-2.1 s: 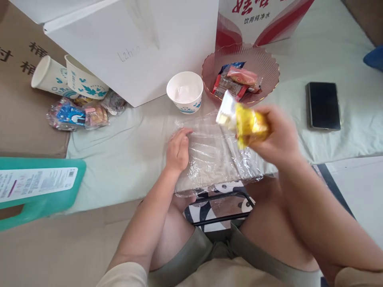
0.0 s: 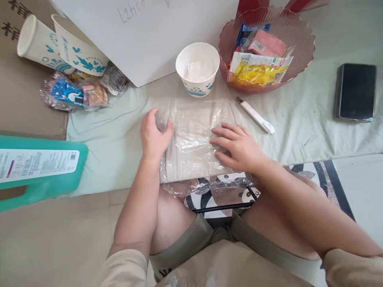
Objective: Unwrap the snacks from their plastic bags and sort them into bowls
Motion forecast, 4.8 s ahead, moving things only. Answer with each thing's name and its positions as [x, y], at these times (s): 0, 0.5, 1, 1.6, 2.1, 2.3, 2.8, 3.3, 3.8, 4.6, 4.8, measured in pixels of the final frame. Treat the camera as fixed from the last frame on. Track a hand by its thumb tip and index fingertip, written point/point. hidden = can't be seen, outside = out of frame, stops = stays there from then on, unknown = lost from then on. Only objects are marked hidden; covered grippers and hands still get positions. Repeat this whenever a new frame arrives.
clear plastic bag: [202, 145] [206, 148] [203, 155] [202, 142] [202, 144] [208, 145] [211, 146] [212, 144] stops
left hand: [170, 124]/[161, 111] [168, 119]/[159, 115] [166, 129]/[155, 121] [156, 114]/[145, 112] [144, 105]/[144, 112] [154, 112]/[159, 115] [173, 134]/[165, 127] [172, 124]/[159, 127] [170, 126]/[157, 126] [175, 127]/[159, 118] [174, 128]/[158, 117]
right hand: [217, 153]/[210, 145] [241, 118]/[245, 104] [216, 129]/[231, 124] [236, 110]/[240, 104] [233, 113]/[245, 113] [232, 115]/[243, 114] [236, 114]/[244, 115] [237, 114]/[244, 116] stops

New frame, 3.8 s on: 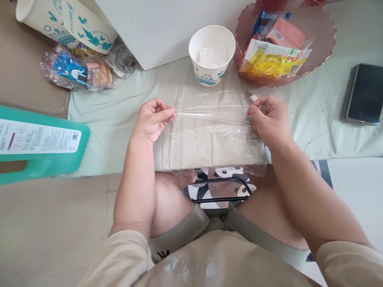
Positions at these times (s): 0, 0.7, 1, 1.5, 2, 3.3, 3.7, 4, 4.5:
clear plastic bag: [215, 133] [218, 131] [217, 130] [218, 130] [219, 130] [224, 132] stops
left hand: [177, 112]/[163, 111] [182, 113]/[167, 102] [181, 114]/[165, 101] [179, 115]/[162, 103] [181, 106]/[167, 109] [180, 114]/[168, 114] [181, 119]/[172, 117] [179, 113]/[171, 116] [179, 116]/[177, 120]

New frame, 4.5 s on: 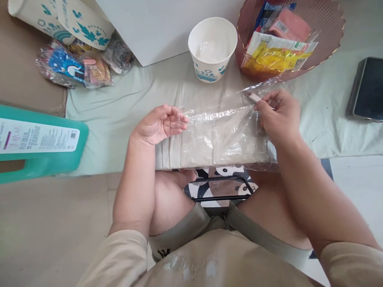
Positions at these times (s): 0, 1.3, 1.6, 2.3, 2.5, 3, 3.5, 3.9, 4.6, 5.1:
clear plastic bag: [227, 129] [225, 129] [225, 129] [226, 132] [223, 133] [217, 131] [218, 131] [222, 133] [216, 122] [212, 126]
left hand: [178, 113]/[177, 118] [178, 129]/[174, 124] [178, 127]/[176, 123] [177, 115]/[177, 111] [174, 106]/[173, 108] [169, 100]/[162, 104] [173, 105]/[163, 101] [177, 105]/[168, 96] [172, 93]/[165, 96] [167, 102]/[154, 106]
right hand: [257, 106]/[259, 106] [261, 104]/[264, 104] [260, 104]/[262, 105] [262, 105]/[263, 103] [261, 104]/[263, 104] [262, 106]/[263, 105] [260, 107]/[260, 107] [259, 107]/[259, 107] [261, 114]/[265, 100] [249, 118]/[255, 117]

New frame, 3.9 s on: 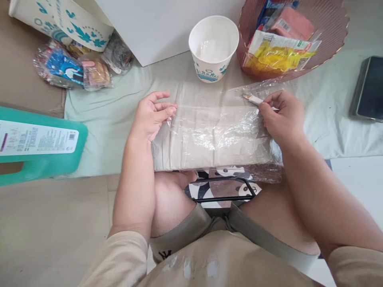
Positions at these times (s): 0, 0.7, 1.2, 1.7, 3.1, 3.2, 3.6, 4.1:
clear plastic bag: [223, 133] [218, 123] [214, 127] [212, 140] [208, 134] [208, 135] [211, 138] [217, 149]
left hand: [177, 106]/[168, 97] [173, 93]/[166, 96] [167, 103]/[155, 107] [172, 137]/[165, 135] [180, 108]/[177, 97] [177, 105]/[173, 97] [177, 101]/[169, 104] [193, 109]/[188, 108]
right hand: [261, 107]/[261, 107] [265, 114]/[268, 100] [251, 119]/[257, 117] [252, 147]/[252, 152] [229, 137]/[230, 111] [233, 132]/[235, 109] [244, 127]/[250, 129] [218, 135]/[214, 116]

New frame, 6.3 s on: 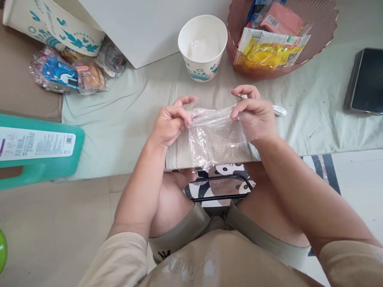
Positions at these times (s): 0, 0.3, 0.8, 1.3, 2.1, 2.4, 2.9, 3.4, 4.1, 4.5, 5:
clear plastic bag: [217, 137] [216, 129] [213, 126] [209, 132] [210, 112] [210, 106] [210, 115] [207, 118] [212, 137] [221, 117] [216, 128]
left hand: [197, 118]/[188, 125] [192, 111]/[187, 120] [185, 109]/[180, 114] [184, 109]/[170, 109] [202, 111]/[196, 108] [199, 109]/[193, 108] [194, 114]/[190, 111] [194, 121]/[188, 112] [203, 120]/[201, 102] [213, 127]/[208, 104] [206, 139]/[212, 134]

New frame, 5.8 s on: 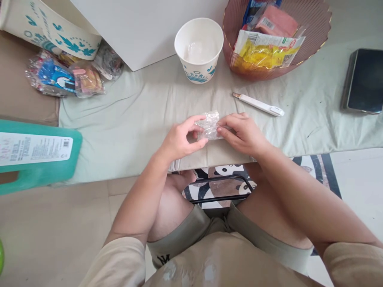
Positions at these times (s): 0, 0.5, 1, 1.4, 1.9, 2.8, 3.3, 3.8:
clear plastic bag: [209, 127] [206, 123] [206, 123] [205, 123] [206, 119] [203, 121] [206, 125] [219, 97]
left hand: [204, 138]/[205, 126] [196, 124]/[196, 117] [192, 119]/[192, 122] [193, 117]/[193, 119] [200, 126]/[195, 107] [189, 125]/[198, 125] [201, 128]/[203, 127] [194, 95]/[192, 90]
right hand: [216, 129]/[214, 131] [213, 120]/[209, 106] [216, 116]/[213, 105] [210, 120]/[208, 117] [212, 120]/[209, 118] [211, 124]/[206, 120] [208, 128]/[208, 125] [219, 103]/[228, 106]

